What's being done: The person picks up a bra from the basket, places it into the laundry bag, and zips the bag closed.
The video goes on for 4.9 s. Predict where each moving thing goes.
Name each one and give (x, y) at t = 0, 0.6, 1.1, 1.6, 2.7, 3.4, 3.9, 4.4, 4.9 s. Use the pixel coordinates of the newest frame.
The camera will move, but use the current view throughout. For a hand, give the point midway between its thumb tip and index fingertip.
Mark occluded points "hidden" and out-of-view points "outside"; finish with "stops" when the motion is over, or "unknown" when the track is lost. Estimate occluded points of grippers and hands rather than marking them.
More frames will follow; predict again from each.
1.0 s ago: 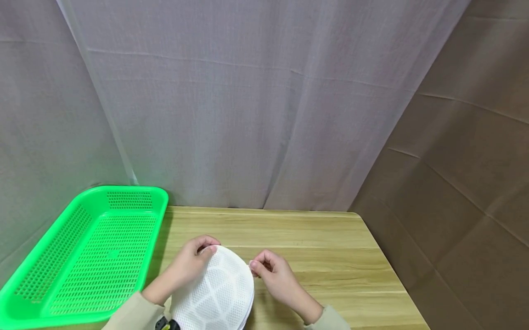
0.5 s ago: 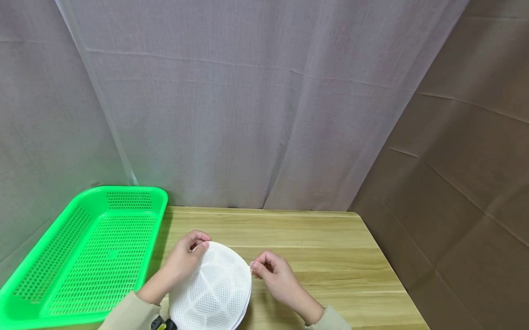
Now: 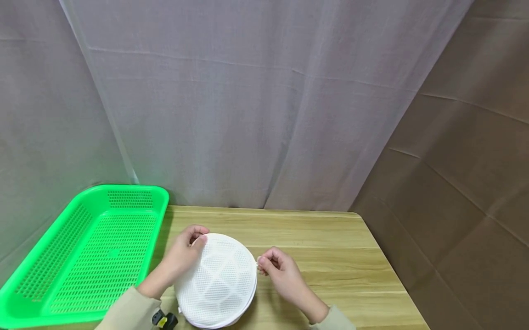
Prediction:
white mesh laundry bag: (217, 280) (220, 283) (225, 293) (221, 294) stops
left hand: (216, 235) (233, 241) (241, 249) (235, 251) (239, 252) (238, 255) (236, 253) (230, 250) (240, 252)

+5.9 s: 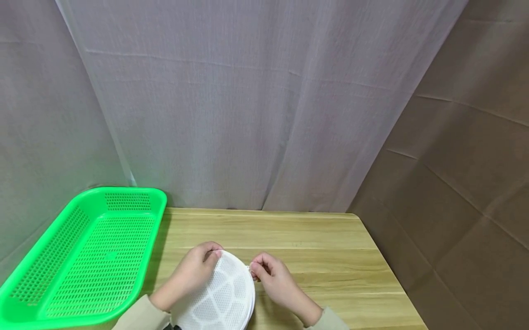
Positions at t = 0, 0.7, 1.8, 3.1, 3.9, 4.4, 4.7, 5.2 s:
left hand: (232, 251) (221, 246) (232, 253) (218, 246) (234, 253) (227, 249) (224, 248) (235, 254)

